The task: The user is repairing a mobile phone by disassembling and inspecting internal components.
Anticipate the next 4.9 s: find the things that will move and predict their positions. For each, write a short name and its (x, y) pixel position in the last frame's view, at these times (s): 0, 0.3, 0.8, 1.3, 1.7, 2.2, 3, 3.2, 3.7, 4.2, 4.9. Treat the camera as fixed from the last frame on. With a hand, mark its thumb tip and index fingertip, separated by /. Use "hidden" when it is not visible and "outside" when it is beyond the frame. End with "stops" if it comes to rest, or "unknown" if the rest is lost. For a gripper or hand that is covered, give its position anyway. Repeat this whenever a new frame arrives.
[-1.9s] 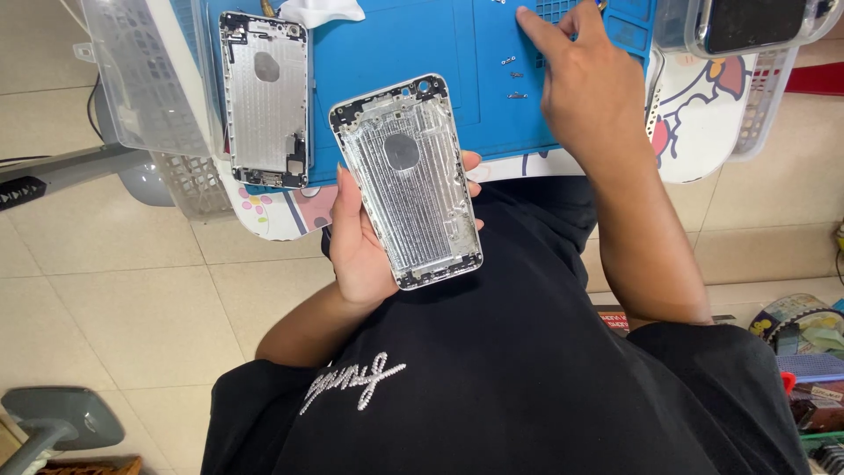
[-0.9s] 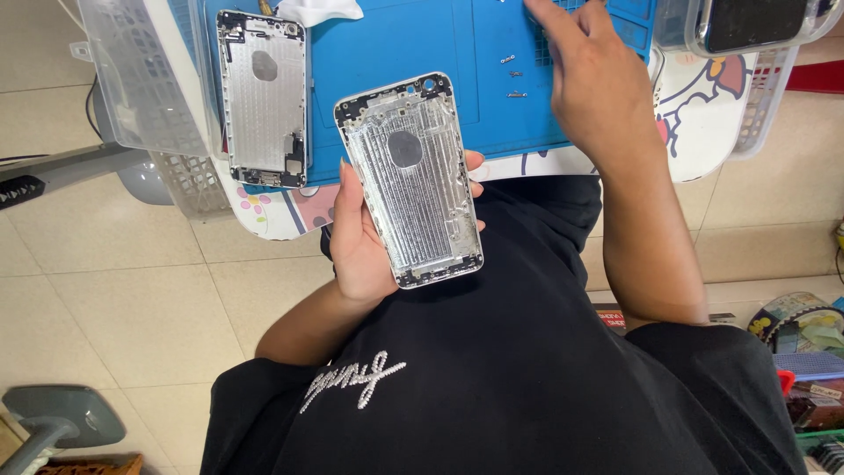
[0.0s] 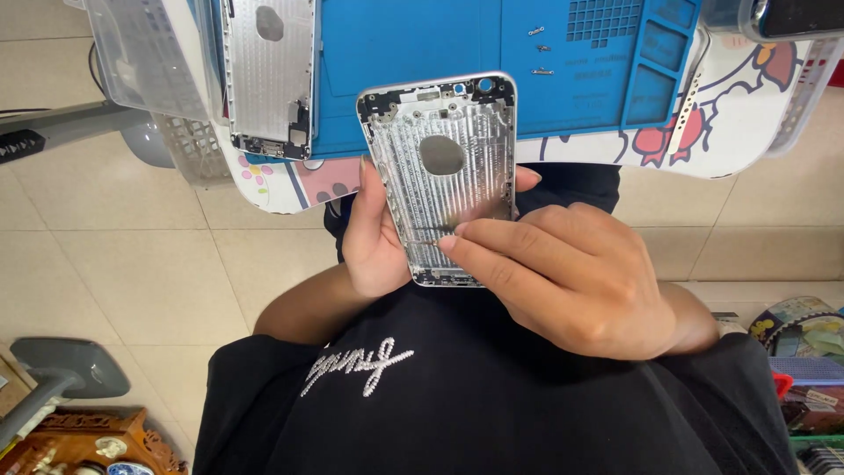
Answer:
silver phone back housing: (440, 179) (443, 179) (442, 179) (444, 181) (452, 181) (437, 171) (431, 174) (427, 170) (429, 169) (430, 167) (431, 158)
gold precision screwdriver: (472, 239) (472, 231) (469, 236) (468, 237) (471, 237) (460, 236) (451, 234) (447, 241) (452, 232) (466, 235) (520, 203)
left hand: (354, 151)/(483, 147) (356, 150)/(483, 143) (354, 149)/(482, 141) (358, 151)/(481, 138) (363, 147)/(486, 140) (351, 144)/(478, 140) (341, 147)/(469, 138) (341, 144)/(468, 138) (344, 144)/(468, 146) (346, 140)/(471, 130) (424, 166)/(493, 127)
right hand: (491, 270)/(456, 236) (485, 275)/(451, 237) (482, 272)/(450, 236) (483, 267)/(451, 236) (466, 258)/(448, 229) (467, 254)/(439, 227) (448, 254)/(418, 229) (439, 260)/(413, 243) (451, 251)/(421, 226) (455, 265)/(440, 244) (539, 217)/(511, 206)

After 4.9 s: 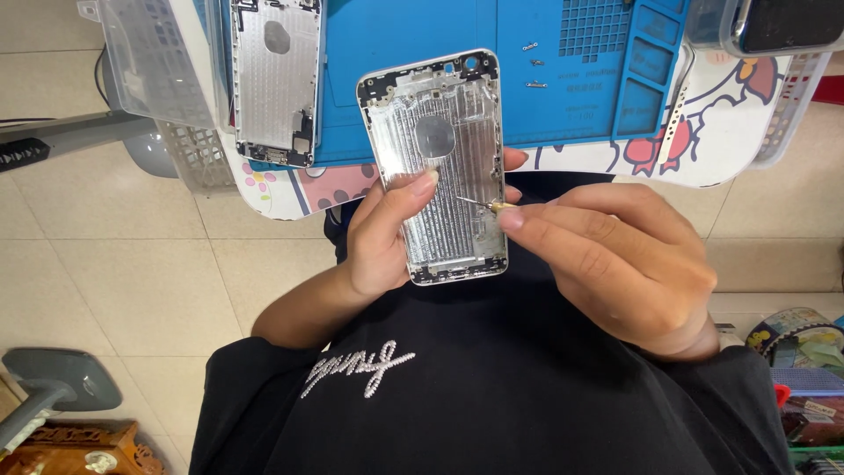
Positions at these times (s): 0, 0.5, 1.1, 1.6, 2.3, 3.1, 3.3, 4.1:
silver phone back housing: (434, 168) (426, 163) (431, 171) (426, 171) (429, 177) (432, 176) (439, 177) (455, 188)
gold precision screwdriver: (520, 211) (636, 63) (587, 34) (589, 36) (589, 44) (590, 52) (607, 99) (497, 232)
left hand: (427, 174)/(494, 138) (408, 167)/(467, 127) (413, 172)/(472, 137) (404, 175)/(464, 135) (411, 180)/(471, 141) (390, 162)/(467, 132) (370, 142)/(476, 131) (392, 165)/(457, 166)
right hand: (538, 225)/(511, 213) (634, 58)/(631, 40) (579, 21)/(578, 4) (583, 27)/(572, 2) (573, 49)/(548, 0) (576, 42)/outside (549, 100)/(559, 74) (460, 226)/(462, 206)

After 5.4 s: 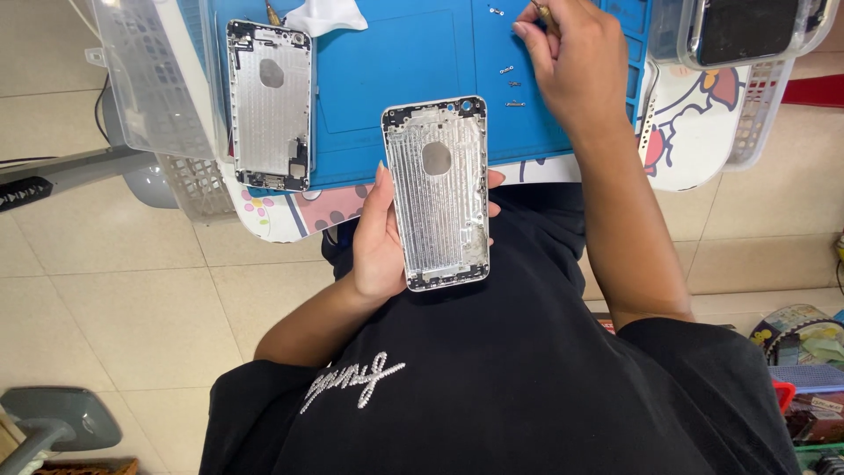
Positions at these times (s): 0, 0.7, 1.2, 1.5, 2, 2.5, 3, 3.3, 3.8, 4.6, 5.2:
silver phone back housing: (438, 193) (437, 182) (440, 175) (440, 174) (438, 176) (436, 176) (436, 175) (434, 174) (436, 172) (417, 161) (413, 160)
gold precision screwdriver: (549, 20) (535, 186) (462, 236) (463, 236) (463, 238) (459, 238) (460, 237) (460, 235) (462, 235) (456, 228) (453, 228)
left hand: (378, 162)/(469, 146) (377, 157)/(466, 140) (369, 156)/(468, 140) (366, 158)/(464, 138) (367, 158)/(468, 143) (367, 159)/(466, 143) (365, 157)/(464, 140) (364, 156)/(464, 142) (364, 156)/(465, 144) (349, 155)/(451, 139) (346, 154)/(447, 137)
right hand: (524, 27)/(533, 26) (512, 177)/(522, 141) (468, 249)/(447, 229) (464, 250)/(446, 228) (461, 253)/(446, 232) (460, 254)/(442, 233) (458, 251)/(443, 232) (459, 249)/(444, 231) (455, 251)/(448, 229) (448, 233)/(435, 222) (447, 247)/(425, 227)

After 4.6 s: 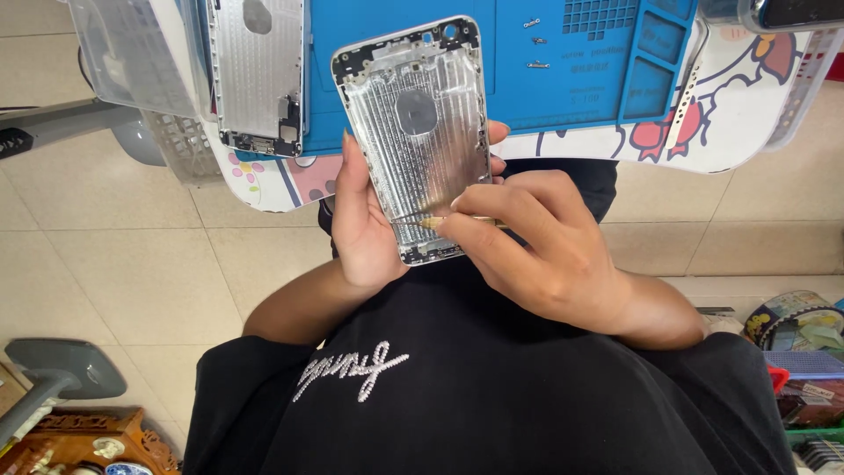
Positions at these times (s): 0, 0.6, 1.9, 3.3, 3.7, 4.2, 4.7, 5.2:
gold precision screwdriver: (462, 222) (457, 222) (462, 214) hidden hidden (588, 114) (469, 251) (467, 246)
left hand: (339, 131)/(459, 116) (336, 130)/(456, 113) (332, 127)/(446, 106) (340, 133)/(445, 100) (343, 132)/(446, 98) (340, 122)/(453, 103) (344, 127)/(465, 110) (345, 131)/(460, 113)
right hand: (451, 226)/(437, 215) (450, 244)/(425, 222) (457, 243)/(440, 220) outside outside (562, 115)/(597, 58) (461, 273)/(454, 238) (454, 263)/(444, 223)

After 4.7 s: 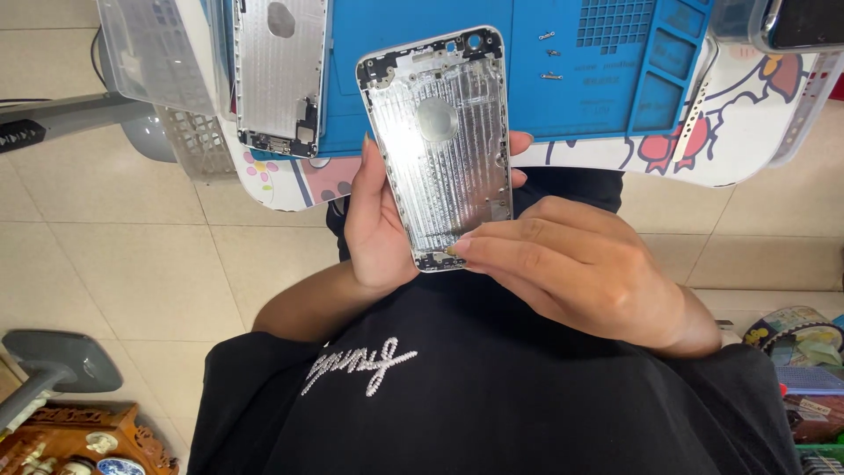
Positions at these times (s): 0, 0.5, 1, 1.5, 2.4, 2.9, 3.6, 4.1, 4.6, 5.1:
silver phone back housing: (439, 149) (436, 147) (439, 145) (440, 142) (430, 139) (423, 139) (414, 136) (420, 136) (427, 141) (456, 156)
gold precision screwdriver: (480, 252) (477, 247) (482, 246) (482, 240) (469, 242) (463, 236) hidden hidden (502, 223) (556, 186)
left hand: (361, 130)/(478, 116) (362, 133)/(473, 119) (365, 134)/(476, 117) (369, 129)/(478, 112) (356, 121)/(468, 110) (348, 123)/(462, 107) (339, 121)/(449, 99) (346, 123)/(455, 105) (353, 128)/(461, 113) (455, 198)/(501, 136)
right hand: (472, 274)/(467, 238) (464, 264)/(457, 224) (467, 261)/(461, 219) (466, 255)/(459, 211) (470, 251)/(450, 230) (460, 253)/(423, 230) (457, 263)/(415, 236) (466, 265)/(428, 234) (503, 239)/(471, 207) (532, 188)/(555, 137)

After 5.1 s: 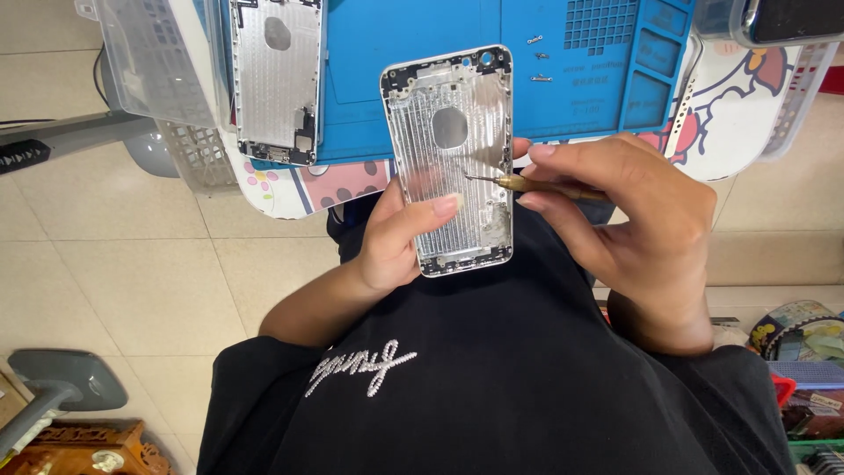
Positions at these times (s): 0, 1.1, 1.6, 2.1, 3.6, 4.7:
gold precision screwdriver: (546, 186) (589, 159) hidden hidden hidden (510, 210)
left hand: (451, 201)/(494, 141) (471, 197)/(500, 151) (449, 186)/(485, 133) (449, 189)/(489, 135) (449, 191)/(487, 139) (391, 155)/(448, 144)
right hand: (524, 189)/(542, 139) (567, 157)/(580, 124) outside outside outside (464, 197)/(479, 177)

